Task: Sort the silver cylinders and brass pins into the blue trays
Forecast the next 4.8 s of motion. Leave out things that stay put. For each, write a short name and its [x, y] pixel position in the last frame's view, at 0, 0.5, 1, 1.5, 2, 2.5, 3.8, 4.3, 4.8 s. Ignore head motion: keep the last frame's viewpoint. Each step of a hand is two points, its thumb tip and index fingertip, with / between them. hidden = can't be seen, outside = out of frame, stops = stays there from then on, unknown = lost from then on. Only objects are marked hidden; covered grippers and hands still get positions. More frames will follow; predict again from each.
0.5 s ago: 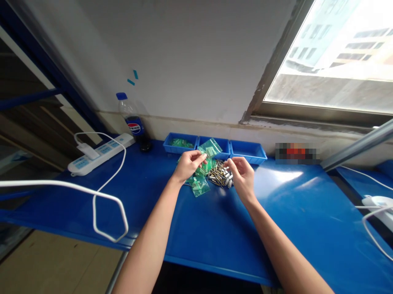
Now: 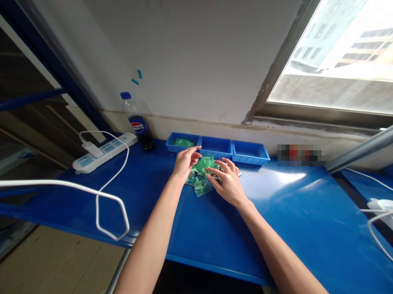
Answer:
small green plastic bag: [206, 164] [208, 166] [222, 161] [191, 140] [185, 142] hidden hidden hidden hidden
small green plastic bag: hidden hidden hidden [205, 163] [205, 163] [221, 159] [217, 158] [186, 139] [186, 139]
left hand: [199, 147]/[201, 148] [203, 149]/[206, 150] [220, 166]/[215, 173] [195, 142]/[200, 145] [199, 144]/[203, 150] [218, 160]/[215, 156] [216, 161]/[210, 171] [197, 145]/[199, 145] [200, 150]/[201, 152]
right hand: [209, 176]/[207, 171] [216, 169]/[215, 170] [231, 163]/[234, 160] [214, 171]/[213, 164] [210, 172]/[207, 165] [227, 163]/[228, 160] [226, 163]/[232, 159] [222, 163]/[221, 166] [201, 194]/[201, 174]

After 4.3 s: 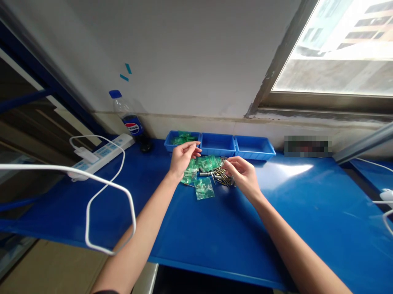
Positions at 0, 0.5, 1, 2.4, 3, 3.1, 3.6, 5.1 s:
small green plastic bag: [204, 189] [204, 189] [204, 187] [207, 153] [185, 139] hidden hidden hidden
left hand: [198, 144]/[200, 144] [202, 150]/[203, 151] [207, 153]/[209, 155] [205, 155]/[202, 155] [196, 170]/[189, 165] [196, 171]/[190, 166] [201, 158]/[198, 163] [223, 164]/[224, 158]
right hand: [226, 162]/[226, 165] [206, 196]/[204, 175] [209, 195]/[201, 177] [210, 159]/[217, 137] [198, 182]/[199, 181] [192, 188]/[196, 186] [208, 178]/[207, 181] [250, 145]/[247, 140]

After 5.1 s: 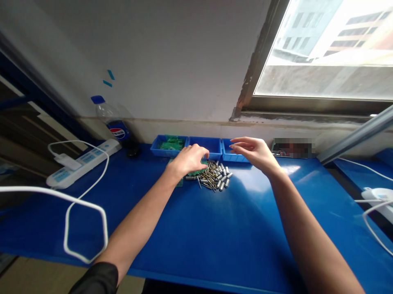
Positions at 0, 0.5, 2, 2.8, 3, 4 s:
small green plastic bag: hidden [201, 165] [206, 160] [186, 137] hidden hidden
small green plastic bag: hidden hidden hidden [195, 167] [195, 167] [187, 156]
left hand: [208, 168]/[209, 161] [196, 161]/[205, 159] [203, 154]/[208, 146] [185, 140]/[185, 139] unknown
right hand: [232, 148]/[230, 144] [217, 159]/[216, 158] [209, 167]/[210, 155] [207, 154]/[208, 153] [196, 155]/[197, 155] [197, 161]/[192, 159]

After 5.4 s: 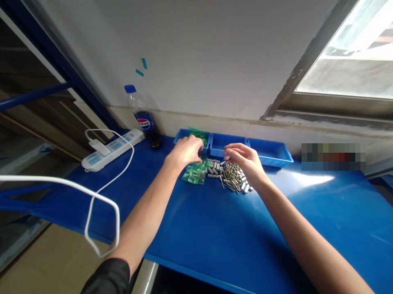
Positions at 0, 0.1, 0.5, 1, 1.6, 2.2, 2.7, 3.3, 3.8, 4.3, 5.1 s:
small green plastic bag: [196, 170] [196, 170] [196, 170] [197, 171] [212, 162] [192, 137] [195, 138] hidden hidden hidden hidden
small green plastic bag: [193, 176] [193, 176] [193, 176] [193, 176] [193, 176] [193, 176] [192, 176] [207, 166] [214, 160] [197, 137] [197, 136]
left hand: [201, 162]/[201, 152] [203, 165]/[202, 154] [199, 162]/[207, 157] [195, 175]/[199, 165] [211, 156]/[212, 152] [182, 137]/[187, 136] [190, 175]/[189, 165] [207, 169]/[203, 164] [216, 167]/[214, 158] [188, 139]/[195, 136] [198, 167]/[201, 164]
right hand: [227, 149]/[226, 148] [227, 149]/[226, 149] [228, 148]/[226, 149] [227, 150]/[225, 151] [215, 163]/[216, 160] [219, 154]/[217, 152] [218, 155]/[216, 156] [216, 162]/[215, 158] [217, 166]/[218, 166] [224, 151]/[223, 149] [222, 154]/[221, 152]

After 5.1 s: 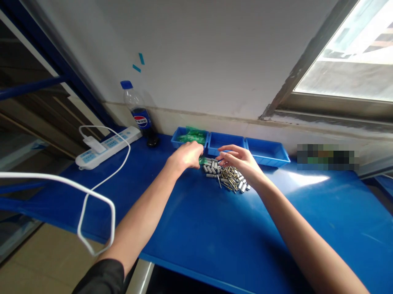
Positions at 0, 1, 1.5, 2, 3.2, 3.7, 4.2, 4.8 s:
small green plastic bag: [203, 162] [221, 150] [216, 147] [197, 137] hidden hidden hidden hidden
small green plastic bag: [196, 162] [196, 162] [196, 162] [196, 162] [218, 155] [217, 157] [199, 141] [191, 136]
left hand: [196, 167]/[198, 163] [218, 153]/[217, 148] [213, 148]/[212, 144] [184, 142]/[194, 141] [218, 160]/[217, 151] [217, 159]/[219, 153] [198, 142]/[199, 141] [178, 142]/[186, 142]
right hand: [220, 153]/[219, 152] [218, 157]/[219, 159] [219, 154]/[217, 150] [222, 150]/[219, 152] [218, 160]/[219, 157] [219, 160]/[219, 160] [208, 148]/[208, 144] [197, 142]/[199, 146]

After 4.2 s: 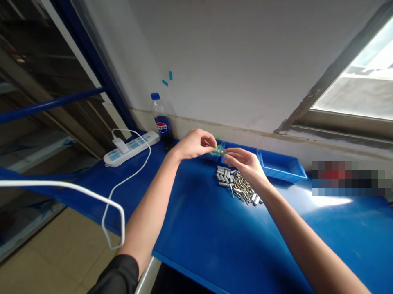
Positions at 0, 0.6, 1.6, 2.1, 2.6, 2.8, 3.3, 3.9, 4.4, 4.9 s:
small green plastic bag: [218, 150] [207, 144] hidden hidden hidden hidden hidden hidden hidden hidden
brass pin: hidden hidden hidden hidden [250, 173] [254, 170] [273, 167] hidden hidden hidden
brass pin: hidden hidden hidden hidden hidden hidden hidden [235, 187] [258, 171] [271, 160]
left hand: [215, 151]/[216, 150] [194, 149]/[200, 149] [247, 165]/[253, 167] [241, 171]/[243, 172] [240, 172]/[243, 174] [241, 171]/[245, 172] [246, 176]/[246, 178] [228, 187]/[233, 189] [256, 173]/[252, 170] [243, 184]/[244, 181]
right hand: [225, 157]/[223, 153] [216, 151]/[216, 154] [266, 173]/[258, 171] [259, 176]/[251, 173] [254, 174]/[252, 175] [259, 172]/[256, 173] [277, 166]/[274, 167] [268, 170]/[263, 165] [266, 179]/[260, 173] [274, 162]/[271, 160]

